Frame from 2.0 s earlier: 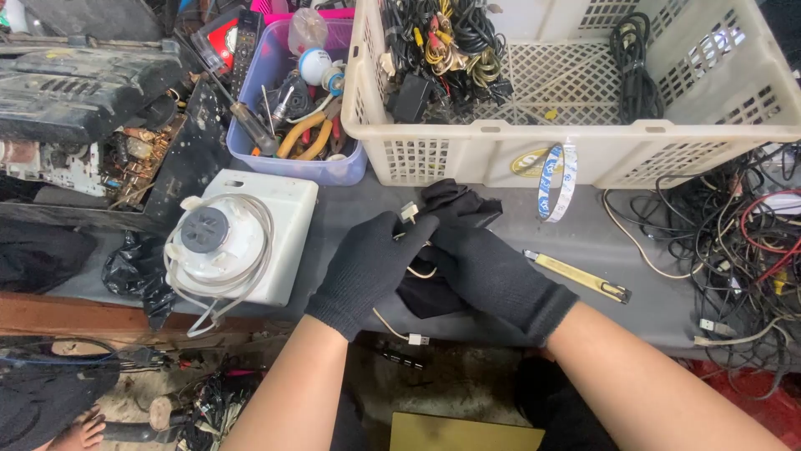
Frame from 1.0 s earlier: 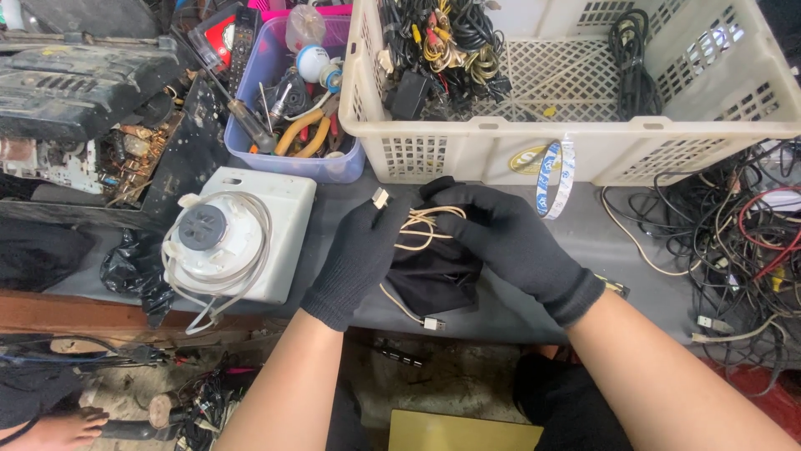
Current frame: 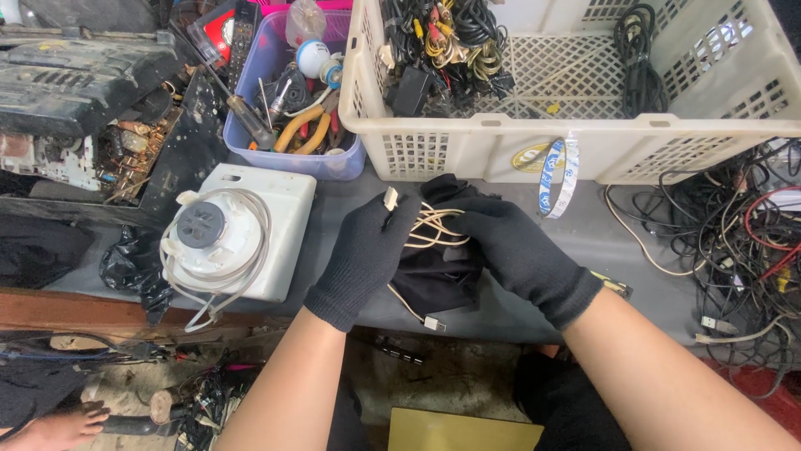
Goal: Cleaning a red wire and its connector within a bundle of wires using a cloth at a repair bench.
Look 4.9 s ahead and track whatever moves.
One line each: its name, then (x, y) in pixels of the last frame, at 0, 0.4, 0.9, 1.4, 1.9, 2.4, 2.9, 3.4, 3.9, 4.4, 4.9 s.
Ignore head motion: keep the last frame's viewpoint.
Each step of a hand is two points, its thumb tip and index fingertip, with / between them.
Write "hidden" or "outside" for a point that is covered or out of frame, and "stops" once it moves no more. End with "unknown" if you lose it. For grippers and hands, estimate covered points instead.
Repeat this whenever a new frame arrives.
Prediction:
white USB cable: (428, 228) (433, 231) (435, 232) (436, 229) (426, 224) (440, 202) (450, 201) (443, 214) (460, 203) (463, 210) (470, 207)
left hand: (412, 202)/(404, 226) (422, 206)/(410, 232) (422, 203)/(412, 231) (415, 206)/(409, 231) (429, 215)/(420, 221) (415, 191)/(423, 180) (445, 215)/(441, 201) (439, 206)/(428, 203) (469, 230)/(443, 196) (470, 245)/(450, 214) (464, 245)/(461, 224)
right hand: (432, 226)/(422, 198) (449, 219)/(431, 204) (453, 218)/(425, 198) (419, 233)/(415, 180) (418, 222)/(408, 185) (431, 190)/(424, 180) (446, 187)/(444, 186) (427, 202)/(421, 202) (441, 192)/(436, 194) (451, 190)/(441, 192) (460, 191)/(450, 198)

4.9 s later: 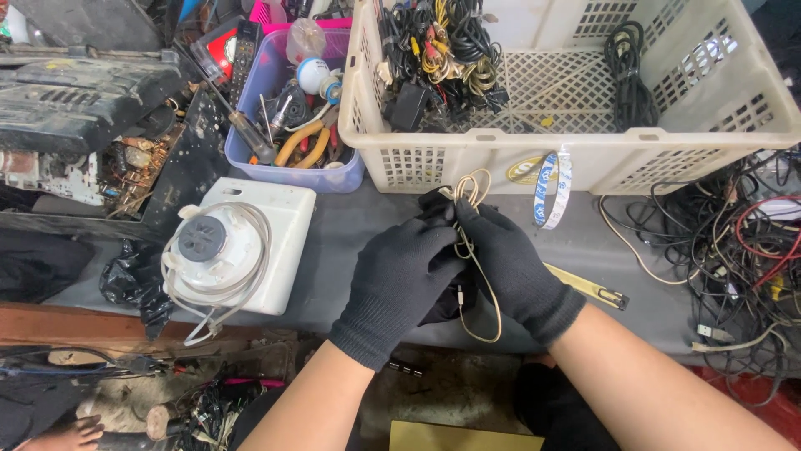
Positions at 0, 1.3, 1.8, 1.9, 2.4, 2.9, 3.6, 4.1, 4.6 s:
white USB cable: (466, 219) (447, 228) (441, 230) (440, 230) (442, 233) (439, 224) (424, 246) (431, 243) (433, 238)
left hand: (461, 257)/(457, 236) (426, 226)/(450, 185) (427, 229)/(426, 203) (426, 228)/(428, 207) (428, 227)/(435, 213) (437, 212)/(429, 178) (431, 220)/(422, 205) (430, 211)/(428, 202) (431, 205)/(429, 197)
right hand: (455, 204)/(446, 210) (430, 235)/(436, 227) (412, 235)/(417, 227) (413, 231)/(418, 223) (410, 237)/(414, 229) (416, 226)/(410, 232) (401, 227)/(389, 236) (427, 226)/(413, 237) (434, 229)/(423, 240)

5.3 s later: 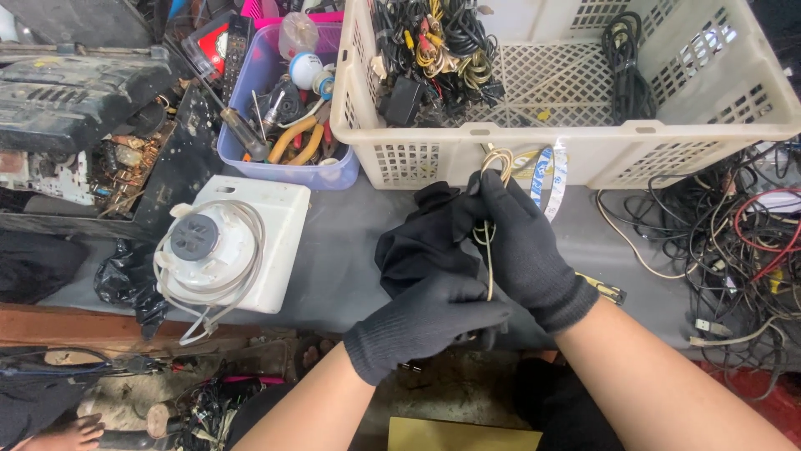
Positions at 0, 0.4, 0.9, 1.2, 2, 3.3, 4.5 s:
white USB cable: (491, 213) (457, 218) (433, 232) (439, 219) (443, 217) (451, 263) (445, 260)
left hand: (520, 309)/(503, 339) (438, 233)/(440, 249) (420, 216)/(413, 237) (429, 205)/(428, 215) (433, 209)/(426, 204) (436, 290)/(454, 234) (457, 266)/(435, 255)
right hand: (480, 169)/(466, 193) (454, 190)/(443, 216) (419, 227)/(411, 245) (424, 198)/(420, 223) (421, 195)/(424, 202) (430, 280)/(427, 283) (447, 267)/(435, 244)

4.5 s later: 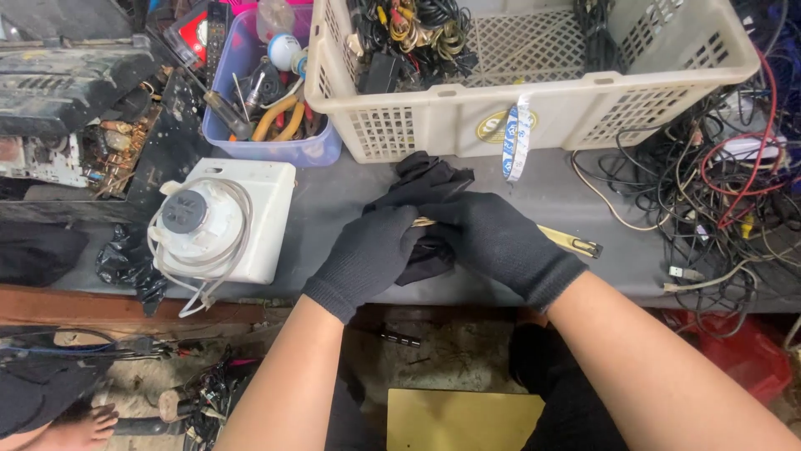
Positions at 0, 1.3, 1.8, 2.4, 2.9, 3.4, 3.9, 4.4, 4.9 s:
white USB cable: (423, 223) (514, 217) (514, 220) (521, 191) (573, 123) (568, 114) (572, 104) (574, 107) (568, 111)
blue and white tape roll: (516, 142) (516, 142) (516, 142) (516, 142) (526, 147) (524, 131) (550, 144) (559, 149) (550, 153)
left hand: (435, 227)/(417, 223) (501, 224)/(497, 205) (506, 224)/(504, 206) (501, 195)/(490, 173) (544, 116)/(537, 139) (543, 105)/(539, 126) (581, 155)/(558, 154) (594, 147)/(576, 153) (580, 144)/(567, 157)
right hand: (422, 225)/(411, 206) (541, 224)/(529, 224) (536, 222)/(527, 227) (541, 189)/(528, 190) (601, 127)/(589, 121) (594, 118)/(584, 112) (601, 110)/(584, 103) (601, 111)/(575, 88) (598, 121)/(565, 94)

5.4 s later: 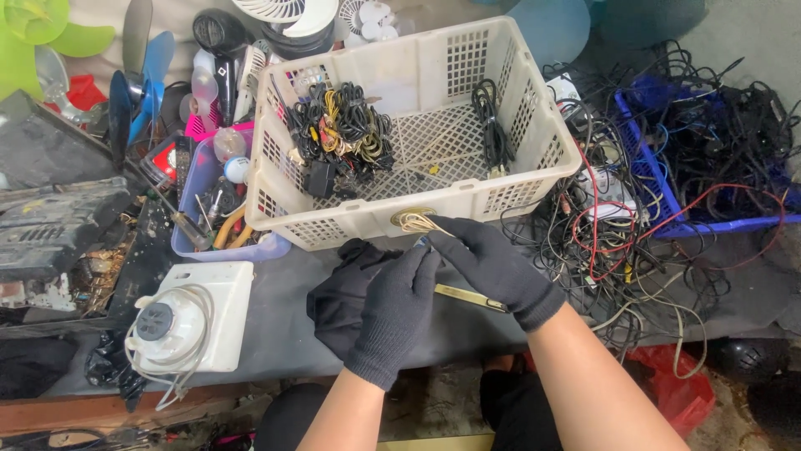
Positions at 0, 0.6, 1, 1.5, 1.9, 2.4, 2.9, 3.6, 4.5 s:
white USB cable: (422, 224) (423, 228) (420, 244) (428, 251) (434, 252) (419, 253) (418, 256) (407, 257) (403, 245)
blue and white tape roll: (424, 248) (435, 253) (437, 279) (441, 282) (431, 291) (422, 282) (413, 287) (405, 289) (416, 263)
left hand: (437, 251)/(434, 247) (437, 261)/(436, 263) (437, 255)/(424, 206) (412, 270)/(432, 223) (420, 269)/(433, 224) (409, 257)/(412, 214) (407, 249)/(405, 214) (408, 243)/(404, 219) (419, 262)/(408, 229)
right hand: (431, 231)/(417, 221) (442, 225)/(436, 244) (434, 238)/(423, 241) (430, 243)/(419, 241) (425, 248)/(422, 244) (424, 242)/(414, 240) (419, 264)/(404, 242) (413, 263)/(401, 255) (426, 249)/(406, 232)

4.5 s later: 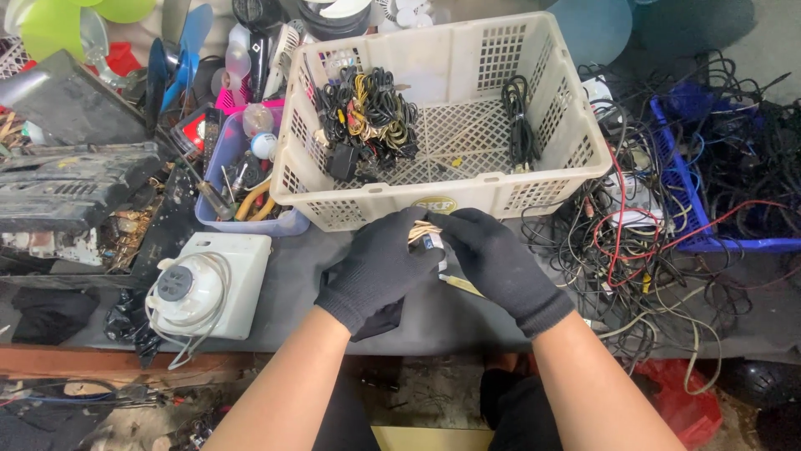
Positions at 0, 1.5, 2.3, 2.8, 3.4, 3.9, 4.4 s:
white USB cable: (424, 232) (437, 237) (432, 241) (440, 240) (438, 243) (432, 240) (440, 247)
blue and white tape roll: (434, 252) (442, 263) (434, 268) (431, 265) (433, 277) (428, 267) (437, 270)
left hand: (439, 250)/(431, 216) (434, 251)/(436, 223) (433, 244)/(431, 232) (438, 248)/(433, 237) (432, 242)/(433, 232) (434, 246)/(434, 229) (439, 252)/(434, 237)
right hand: (448, 237)/(429, 219) (447, 233)/(441, 221) (443, 241)/(435, 234) (447, 250)/(437, 236) (444, 245)/(439, 234) (446, 238)/(441, 237) (450, 240)/(447, 254)

